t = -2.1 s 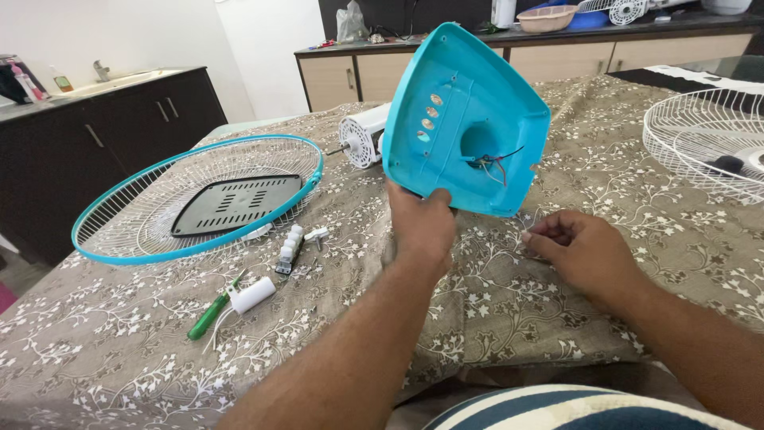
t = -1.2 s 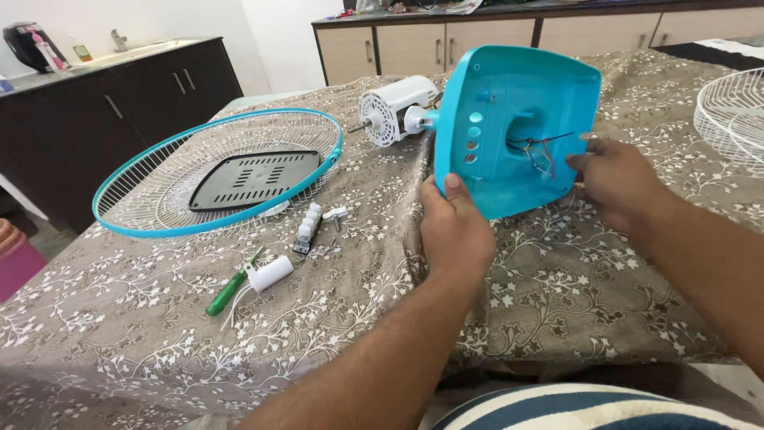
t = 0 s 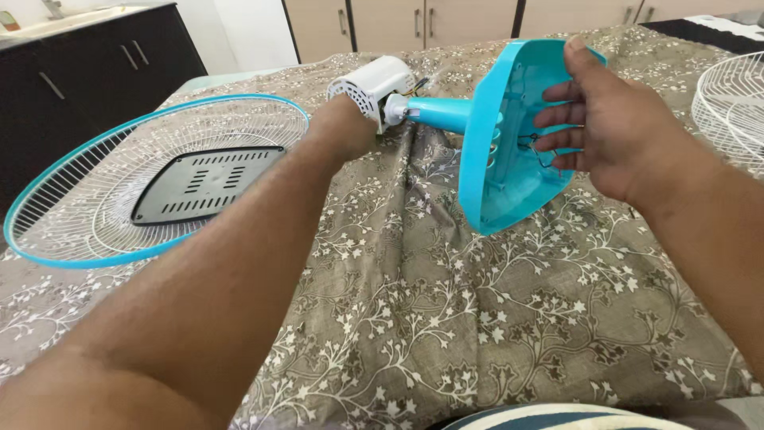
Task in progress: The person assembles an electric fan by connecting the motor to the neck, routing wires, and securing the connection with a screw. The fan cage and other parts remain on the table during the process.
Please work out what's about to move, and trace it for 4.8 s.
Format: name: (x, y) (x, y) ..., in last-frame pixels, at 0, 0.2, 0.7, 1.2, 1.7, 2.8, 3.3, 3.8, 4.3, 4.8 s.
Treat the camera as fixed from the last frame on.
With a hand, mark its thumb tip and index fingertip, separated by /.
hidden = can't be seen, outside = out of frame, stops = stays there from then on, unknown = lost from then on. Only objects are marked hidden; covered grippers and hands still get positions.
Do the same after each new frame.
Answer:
turquoise fan stand with white motor: (483, 122) (486, 118) (498, 98) (553, 85) (558, 83) (562, 75) (564, 74) (566, 67) (564, 68) (559, 71)
left hand: (372, 129)/(358, 125) (363, 111)/(358, 109) (351, 121)/(344, 119) (410, 131)/(424, 139) (362, 88)/(364, 100) (372, 92)/(373, 97) (367, 94)/(368, 97) (371, 93)/(372, 87) (373, 93)/(372, 86) (366, 99)/(368, 87)
right hand: (576, 50)/(546, 102) (576, 19)/(539, 88) (561, 5)/(551, 40) outside/(655, 27) (681, 7)/(669, 30) (682, 4)/(676, 18) outside/(695, 7) outside/(710, 11) (713, 5)/(721, 12) (707, 2)/(718, 9)

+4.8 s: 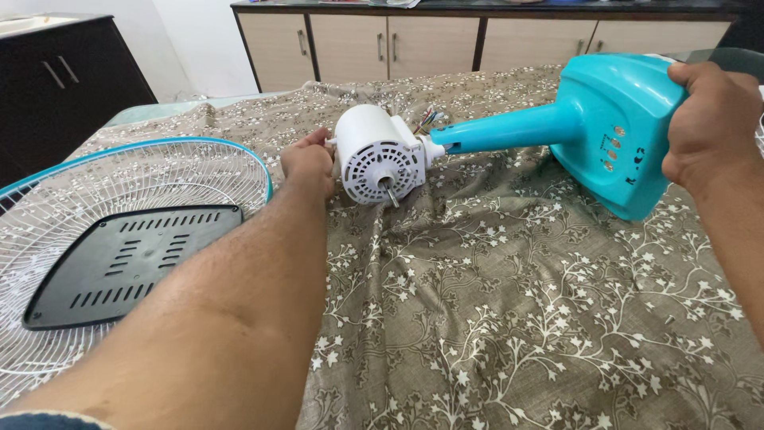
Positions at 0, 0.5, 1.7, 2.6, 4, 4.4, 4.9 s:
turquoise fan stand with white motor: (537, 125) (534, 122) (535, 128) (518, 156) (514, 156) (523, 146) (507, 146)
left hand: (326, 141)/(328, 127) (325, 137)/(327, 133) (332, 92)/(334, 111) (310, 200)/(316, 221) (301, 204)/(312, 220) (304, 205)/(304, 217) (309, 211)/(304, 208)
right hand: (687, 62)/(695, 68) (684, 68)/(677, 77) (624, 121)/(655, 105) (401, 259)/(425, 264) (373, 253)/(386, 184) (435, 182)/(450, 157) (644, 102)/(655, 88)

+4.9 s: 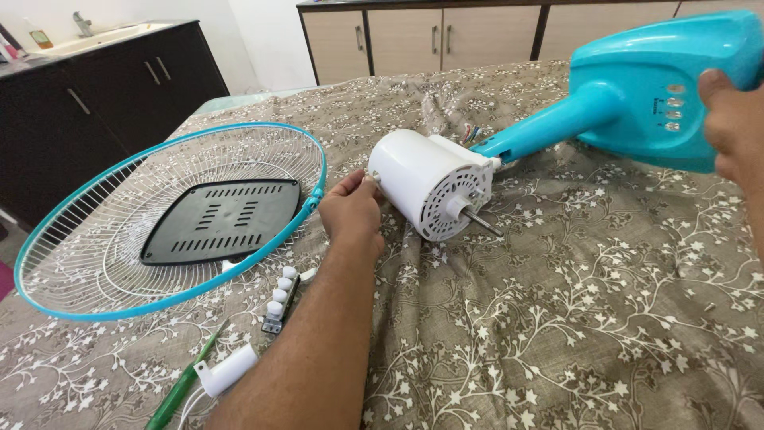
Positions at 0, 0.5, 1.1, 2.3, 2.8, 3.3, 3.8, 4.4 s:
turquoise fan stand with white motor: (559, 121) (567, 126) (568, 120) (571, 124) stops
left hand: (372, 176)/(368, 174) (376, 176)/(370, 171) (378, 173)/(372, 167) (377, 180)/(373, 172) (368, 171)/(379, 194) (368, 173)/(374, 196) (362, 168)/(369, 198) (366, 173)/(380, 190)
right hand: (711, 78)/(726, 63) (714, 113)/(751, 81) (713, 116)/(743, 88) (718, 120)/(741, 100) (709, 87)/(744, 65) (722, 81)/(729, 72) (736, 108)/(751, 93) (733, 131)/(753, 117)

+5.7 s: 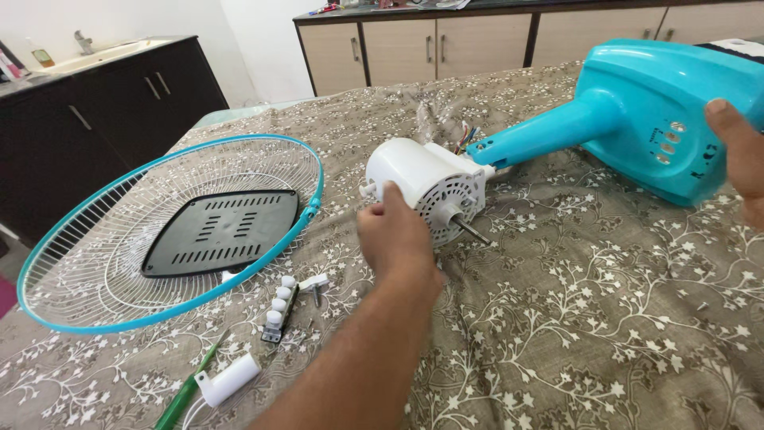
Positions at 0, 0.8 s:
left hand: (389, 190)/(398, 210) (443, 180)/(466, 202)
right hand: (705, 110)/(720, 94) (691, 85)/(722, 82)

